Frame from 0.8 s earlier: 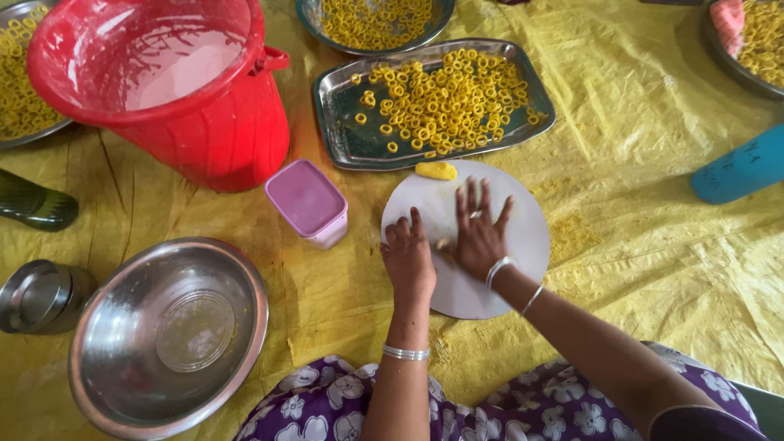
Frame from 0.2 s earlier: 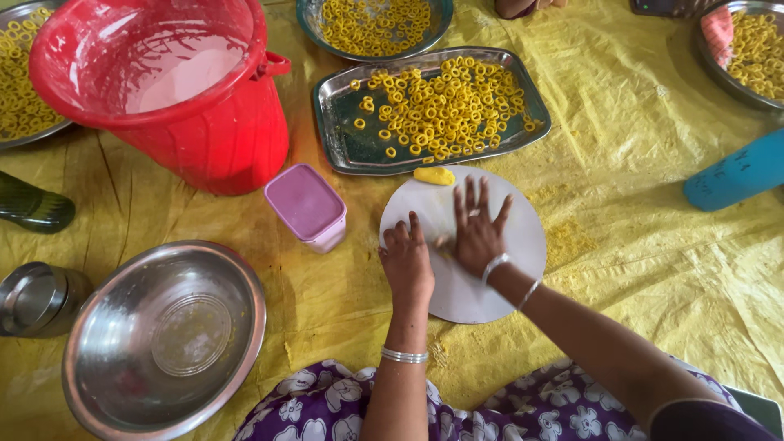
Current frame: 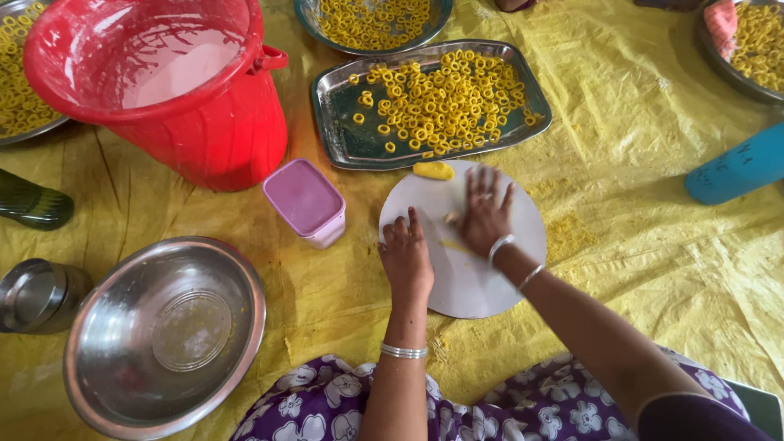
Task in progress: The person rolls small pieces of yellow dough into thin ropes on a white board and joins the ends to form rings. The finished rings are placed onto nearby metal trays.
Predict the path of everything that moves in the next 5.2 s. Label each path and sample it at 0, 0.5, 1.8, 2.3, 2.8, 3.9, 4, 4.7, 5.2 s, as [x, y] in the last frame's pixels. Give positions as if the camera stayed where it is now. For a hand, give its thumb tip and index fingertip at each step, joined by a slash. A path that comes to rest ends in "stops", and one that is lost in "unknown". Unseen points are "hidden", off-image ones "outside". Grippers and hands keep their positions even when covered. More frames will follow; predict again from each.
thin yellow dough rope: [456, 245] [450, 271] [460, 233] [455, 234] hidden [481, 210] hidden hidden hidden
right hand: [438, 213]/[470, 161] [446, 285]/[455, 222] [449, 217]/[477, 169] [456, 232]/[469, 181] [459, 303]/[442, 246] [477, 231]/[487, 182] [460, 261]/[460, 208] [435, 268]/[447, 207] [418, 278]/[426, 219]

